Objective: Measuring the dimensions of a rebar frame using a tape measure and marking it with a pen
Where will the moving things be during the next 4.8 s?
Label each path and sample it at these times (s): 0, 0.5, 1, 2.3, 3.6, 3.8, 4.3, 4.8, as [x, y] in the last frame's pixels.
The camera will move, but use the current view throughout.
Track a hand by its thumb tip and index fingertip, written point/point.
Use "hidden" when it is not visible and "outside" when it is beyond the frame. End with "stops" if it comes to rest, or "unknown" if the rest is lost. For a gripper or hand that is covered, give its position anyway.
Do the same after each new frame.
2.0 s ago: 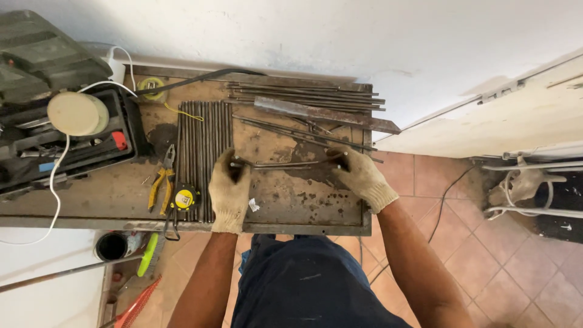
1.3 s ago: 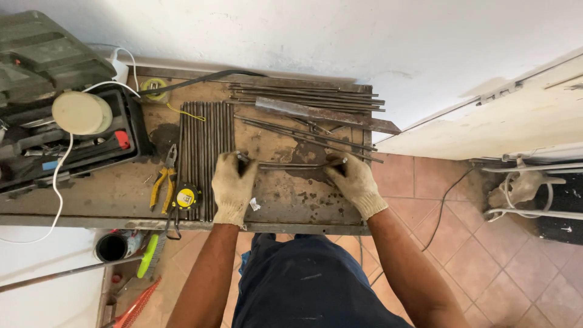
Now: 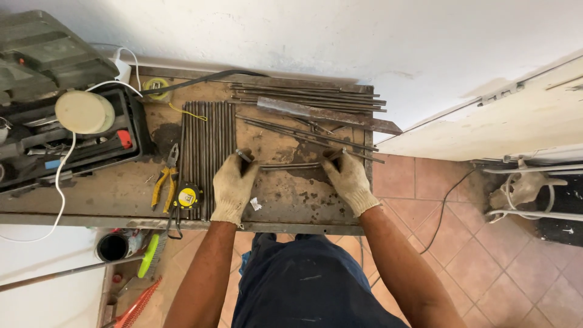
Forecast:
U-shaped bent steel rod: [290, 164] [290, 164] [290, 164] [291, 164] [290, 164] [291, 176] [293, 188] [292, 190]
U-shaped bent steel rod: [290, 168] [290, 168] [290, 168] [290, 168] [290, 168] [291, 179] [293, 190] [293, 191]
left hand: [259, 161]/[250, 156] [259, 163]/[251, 157] [258, 163]/[251, 158] [258, 163]/[250, 157] [259, 161]/[250, 157] [261, 161]/[253, 163] [262, 165]/[248, 169] [264, 165]/[250, 174]
right hand: [325, 163]/[331, 155] [324, 161]/[328, 157] [325, 162]/[329, 157] [326, 161]/[331, 158] [323, 159]/[329, 158] [325, 162]/[329, 162] [322, 167]/[335, 169] [320, 174]/[338, 175]

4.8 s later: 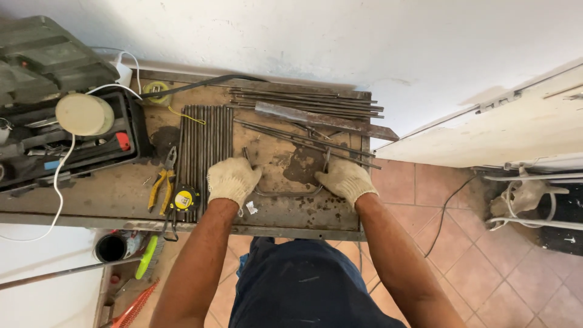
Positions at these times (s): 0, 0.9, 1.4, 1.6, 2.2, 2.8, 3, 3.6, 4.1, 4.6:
U-shaped bent steel rod: [286, 195] [282, 190] [276, 222] [280, 220] [279, 215] stops
straight steel rod: [304, 137] [304, 137] [304, 137] [304, 137] [304, 137] [304, 137] [304, 137] [300, 139] [289, 172] [295, 217]
left hand: [258, 168]/[244, 177] [248, 165]/[244, 174] [255, 201]/[239, 211] [251, 192]/[235, 203] [261, 208]/[252, 208] [273, 186]/[267, 183] [283, 150]/[287, 144] [286, 134]/[287, 137] [292, 172]/[289, 179] [288, 222]/[279, 223]
right hand: [313, 178]/[331, 180] [314, 174]/[331, 172] [306, 199]/[319, 205] [307, 191]/[322, 201] [301, 221]/[306, 210] [298, 218]/[306, 211] [311, 210]/[312, 199] [352, 201]/[342, 183] [344, 210]/[345, 201] [318, 221]/[321, 213]

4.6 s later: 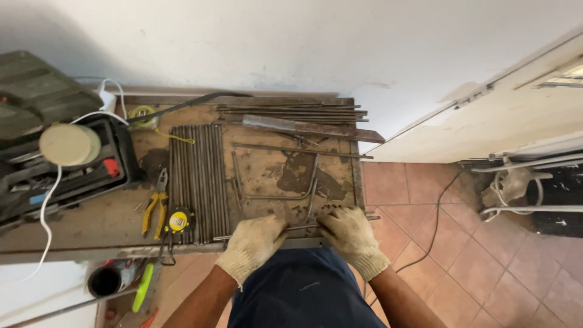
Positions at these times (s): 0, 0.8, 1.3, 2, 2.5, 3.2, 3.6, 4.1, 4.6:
straight steel rod: [293, 228] [292, 212] [290, 209] [288, 210] [288, 210] [288, 210] [288, 210] [294, 202] [299, 195]
yellow and black tape measure: [179, 220] [181, 219] [182, 218] [279, 246] [234, 253] [254, 221] [263, 209] [275, 197] [289, 196]
marker pen with red end: [307, 140] [307, 140] [307, 140] [307, 140] [307, 143] [359, 226] [347, 218] [389, 197] [380, 201]
left hand: [287, 233]/[278, 235] [223, 215]/[214, 201] [198, 222]/[170, 200] [294, 262]/[298, 207] [244, 228]/[245, 242] [277, 219]/[275, 220] [282, 204]/[279, 205] [295, 191]/[288, 195] [312, 194]/[299, 205]
right hand: [317, 230]/[320, 220] [317, 221]/[319, 211] [311, 217]/[315, 205] [291, 249]/[287, 240] [305, 151]/[315, 152] [363, 208]/[362, 208] [371, 202]/[358, 200] [383, 181]/[388, 168] [371, 183]/[372, 177]

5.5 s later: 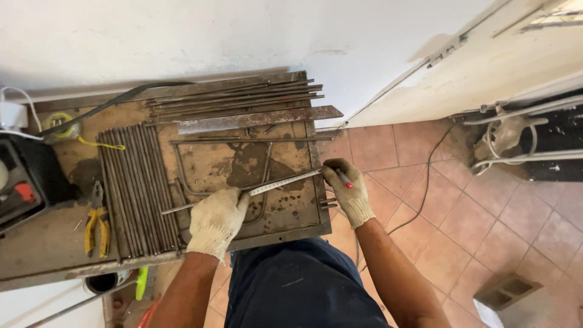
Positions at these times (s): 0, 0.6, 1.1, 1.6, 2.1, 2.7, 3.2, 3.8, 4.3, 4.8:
marker pen with red end: [343, 178] [356, 174] [292, 156] [284, 152] [296, 159] stops
left hand: [248, 197]/[238, 210] [246, 190]/[234, 201] [252, 198]/[233, 203] [255, 215]/[238, 205] [255, 212]/[238, 204] [254, 211]/[238, 205] [254, 209]/[238, 205] [253, 208]/[237, 206] stops
right hand: [322, 167]/[325, 162] [323, 161]/[317, 154] [273, 171]/[275, 162] [268, 168]/[274, 164] [273, 170]/[271, 163] [278, 167]/[276, 164] [274, 172]/[274, 169] [272, 170]/[271, 170] [273, 170]/[274, 165] [273, 172]/[272, 170]

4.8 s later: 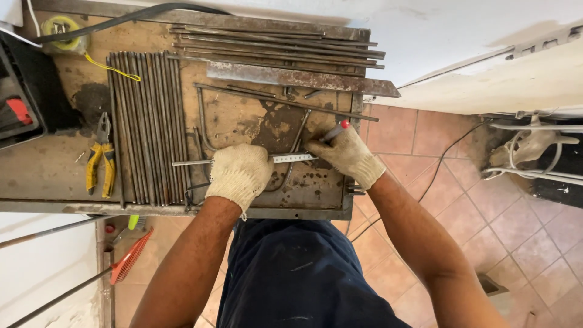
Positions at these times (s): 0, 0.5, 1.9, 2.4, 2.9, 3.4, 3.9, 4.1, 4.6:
straight steel rod: [261, 159] [260, 159] [264, 160] [267, 160] [321, 193] [324, 191] stops
yellow and black tape measure: [249, 162] [247, 162] [148, 154] [145, 139] stops
marker pen with red end: [332, 133] [332, 133] [321, 115] stops
left hand: [272, 174]/[256, 174] [272, 171]/[255, 173] [162, 119]/[158, 114] [280, 208]/[278, 200] [315, 209]/[315, 197] [315, 195]/[313, 186] [350, 202]/[339, 200] [351, 201]/[338, 203] [350, 206]/[339, 205]
right hand: [308, 147]/[307, 144] [309, 146]/[309, 143] [311, 164]/[311, 141] [327, 169]/[331, 156] [366, 200]/[370, 193] [366, 196]/[371, 190] [366, 200]/[371, 191] [368, 200]/[370, 192] [368, 196]/[370, 187]

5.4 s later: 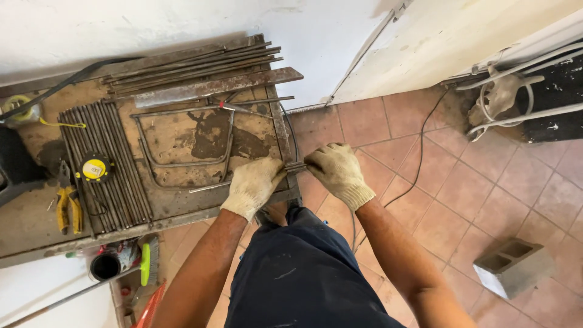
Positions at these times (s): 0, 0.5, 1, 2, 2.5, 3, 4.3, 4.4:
rusty metal bar with slanted end: [219, 87] [219, 87] [219, 87] [265, 113] [287, 158] [322, 148] [360, 157] [361, 156]
right hand: [306, 169]/[308, 162] [308, 171]/[308, 162] [306, 168]/[309, 163] [299, 183]/[311, 157] [307, 212]/[314, 188] [337, 211]/[334, 197] [391, 166]/[391, 150] [391, 166]/[394, 152]

